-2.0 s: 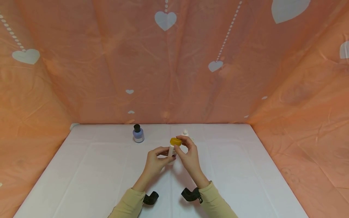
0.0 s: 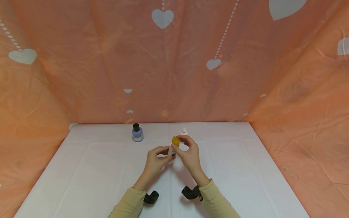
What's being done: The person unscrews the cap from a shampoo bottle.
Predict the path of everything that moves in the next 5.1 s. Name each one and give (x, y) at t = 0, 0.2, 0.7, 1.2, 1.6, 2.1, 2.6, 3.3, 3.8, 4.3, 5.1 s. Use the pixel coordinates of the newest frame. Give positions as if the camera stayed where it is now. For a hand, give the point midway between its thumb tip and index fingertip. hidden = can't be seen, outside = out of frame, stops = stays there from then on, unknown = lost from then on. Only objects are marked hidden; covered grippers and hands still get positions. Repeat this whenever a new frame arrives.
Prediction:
white shampoo bottle with label: (171, 153) (171, 153) (172, 154) (173, 154) (172, 153) (172, 153) (173, 150) (178, 148) (181, 146) (183, 144) (183, 143)
yellow bottle cap: (176, 141) (176, 142) (177, 141) (179, 139) (183, 137) (194, 135) (201, 138) (198, 143) (196, 146) (194, 147) (193, 148)
left hand: (172, 152) (172, 153) (172, 154) (172, 154) (171, 154) (171, 154) (172, 152) (177, 148) (180, 147) (181, 146) (182, 144)
right hand: (172, 141) (172, 141) (173, 141) (177, 139) (179, 135) (190, 134) (197, 136) (197, 143) (194, 146) (192, 147) (191, 148)

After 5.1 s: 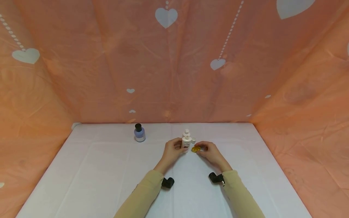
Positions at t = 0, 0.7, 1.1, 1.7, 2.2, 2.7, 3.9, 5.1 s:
left hand: (185, 145) (175, 146) (162, 145) (141, 147) (131, 144) (130, 139) (136, 134) (140, 136)
right hand: (193, 149) (200, 143) (199, 139) (173, 140) (157, 138) (153, 135) (142, 128) (140, 130)

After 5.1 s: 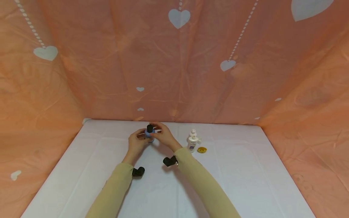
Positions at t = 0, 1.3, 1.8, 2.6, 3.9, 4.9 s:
round blue bottle: (149, 135) (164, 144) (171, 148) (174, 152) (178, 157) (180, 159)
black bottle cap: (150, 128) (168, 135) (177, 138) (180, 143) (183, 146) (183, 147)
left hand: (147, 134) (164, 144) (171, 147) (175, 152) (178, 156) (179, 158)
right hand: (148, 128) (164, 136) (173, 138) (177, 143) (179, 148) (179, 148)

